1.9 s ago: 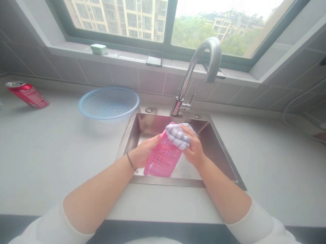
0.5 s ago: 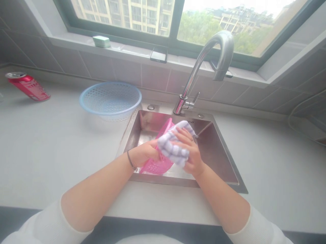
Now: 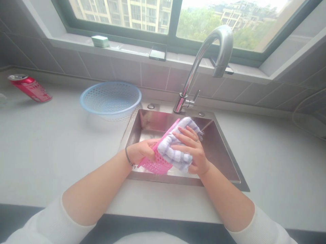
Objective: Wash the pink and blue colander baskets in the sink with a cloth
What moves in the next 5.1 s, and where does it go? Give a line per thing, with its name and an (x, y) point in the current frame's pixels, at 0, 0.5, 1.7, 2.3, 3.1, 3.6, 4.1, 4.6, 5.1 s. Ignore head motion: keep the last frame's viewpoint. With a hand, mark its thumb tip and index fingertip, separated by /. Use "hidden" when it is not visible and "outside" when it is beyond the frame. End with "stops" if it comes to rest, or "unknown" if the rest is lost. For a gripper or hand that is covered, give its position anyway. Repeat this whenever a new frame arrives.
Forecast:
pink colander basket: (158, 157) (165, 153) (152, 160) (164, 152) (152, 162) (152, 162) (164, 152) (162, 151) (162, 151)
white and purple striped cloth: (177, 144) (194, 130) (172, 149) (196, 129) (170, 148) (172, 148) (191, 129) (182, 132) (183, 131)
left hand: (156, 162)/(173, 148) (167, 154)/(175, 144) (155, 129)/(178, 139) (166, 150)/(175, 144) (162, 132)/(169, 139) (162, 131)/(168, 141) (167, 146)/(176, 138) (164, 135)/(174, 137) (159, 135)/(178, 138)
right hand: (181, 157)/(171, 147) (197, 129)/(191, 123) (171, 165)/(163, 154) (202, 126)/(196, 121) (171, 162)/(163, 151) (170, 162)/(163, 151) (192, 129)/(184, 125) (181, 141)/(174, 129) (181, 137)/(176, 129)

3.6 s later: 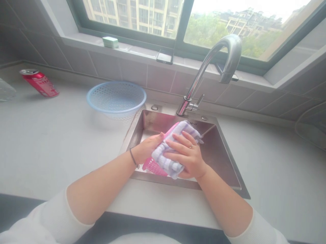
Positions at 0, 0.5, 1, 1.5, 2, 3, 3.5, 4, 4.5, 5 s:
pink colander basket: (154, 163) (167, 153) (165, 152) (165, 151) (162, 152) (164, 151) (168, 148) (167, 153) (171, 153) (169, 154)
white and purple striped cloth: (174, 149) (193, 132) (186, 134) (186, 133) (188, 135) (192, 137) (195, 136) (186, 136) (193, 134) (187, 138)
left hand: (165, 132)/(171, 142) (170, 147)/(179, 140) (168, 136)/(178, 138) (164, 136)/(181, 140) (170, 144)/(172, 139) (165, 153)/(170, 140) (168, 151)/(169, 136) (173, 147)/(175, 138) (175, 151)/(178, 143) (175, 150)/(177, 142)
right hand: (172, 163)/(165, 151) (195, 132)/(187, 127) (184, 143)/(178, 131) (184, 139)/(179, 131) (191, 131)/(186, 130) (201, 130)/(194, 127) (205, 130)/(197, 126) (186, 142)/(180, 133) (190, 142)/(184, 133) (184, 147)/(180, 136)

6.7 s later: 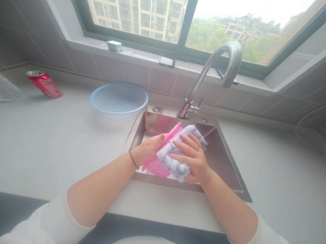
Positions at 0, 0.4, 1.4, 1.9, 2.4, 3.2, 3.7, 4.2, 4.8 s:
pink colander basket: (158, 159) (163, 161) (165, 143) (165, 144) (171, 144) (171, 152) (171, 155) (169, 153) (168, 137)
white and purple striped cloth: (177, 152) (182, 156) (181, 160) (182, 160) (191, 155) (187, 134) (191, 137) (187, 140) (174, 150)
left hand: (167, 134)/(178, 142) (175, 150)/(175, 159) unknown
right hand: (180, 163)/(172, 152) (183, 166)/(177, 158) (179, 164)/(179, 157) (180, 164)/(179, 156) (189, 159)/(187, 152) (181, 145)/(178, 136) (186, 149)/(182, 137) (181, 154)/(178, 142) (171, 166)/(167, 155)

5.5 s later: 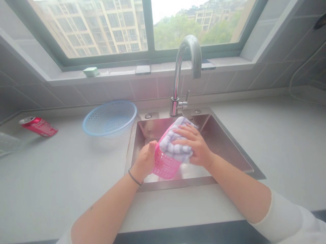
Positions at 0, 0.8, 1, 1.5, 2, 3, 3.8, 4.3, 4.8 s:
pink colander basket: (166, 160) (163, 164) (156, 155) (156, 156) (156, 143) (156, 147) (164, 152) (155, 143) (154, 140)
white and purple striped cloth: (177, 140) (171, 146) (168, 151) (168, 151) (167, 149) (166, 160) (188, 129) (167, 152) (166, 157)
left hand: (153, 141)/(160, 154) (157, 137)/(167, 138) (156, 136)/(167, 139) (156, 139)/(167, 143) (150, 139)/(172, 138) (149, 141)/(175, 138) (160, 152)/(170, 142) (155, 148)/(166, 137) (152, 146)/(165, 134)
right hand: (178, 154)/(171, 146) (173, 161)/(165, 152) (172, 168)/(164, 160) (170, 172)/(162, 163) (170, 169)/(161, 162) (172, 179)/(163, 173) (192, 127)/(185, 125) (170, 169)/(162, 162) (169, 176)/(160, 170)

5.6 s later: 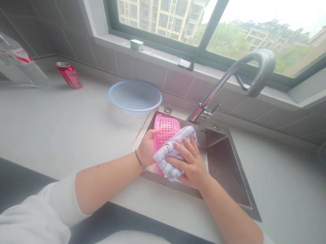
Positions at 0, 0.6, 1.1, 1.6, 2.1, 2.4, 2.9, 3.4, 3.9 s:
pink colander basket: (165, 133) (173, 135) (165, 133) (166, 132) (169, 128) stops
white and purple striped cloth: (173, 152) (181, 147) (174, 151) (175, 148) (178, 152) stops
left hand: (159, 130)/(178, 129) (171, 132)/(191, 140) (158, 123)/(179, 126) (160, 123)/(182, 126) (171, 131)/(189, 136) (168, 129)/(187, 134) (168, 129)/(187, 134) (168, 129)/(187, 133) (172, 136)/(185, 135)
right hand: (171, 170)/(166, 160) (182, 157)/(176, 147) (176, 162)/(168, 156) (177, 159)/(170, 153) (179, 159)/(173, 153) stops

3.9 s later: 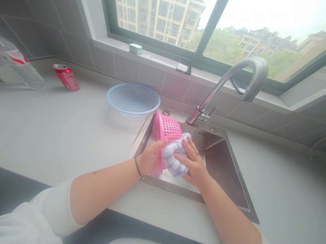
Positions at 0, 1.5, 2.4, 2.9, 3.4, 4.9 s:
pink colander basket: (168, 131) hidden (167, 141) (172, 149) (170, 140) (162, 148)
white and purple striped cloth: (176, 155) (180, 153) (197, 143) (201, 144) (204, 144) (175, 158)
right hand: (178, 163)/(171, 155) (181, 159)/(177, 150) (202, 142)/(202, 135) (209, 141)/(209, 135) (215, 142)/(211, 135) (175, 169)/(166, 166)

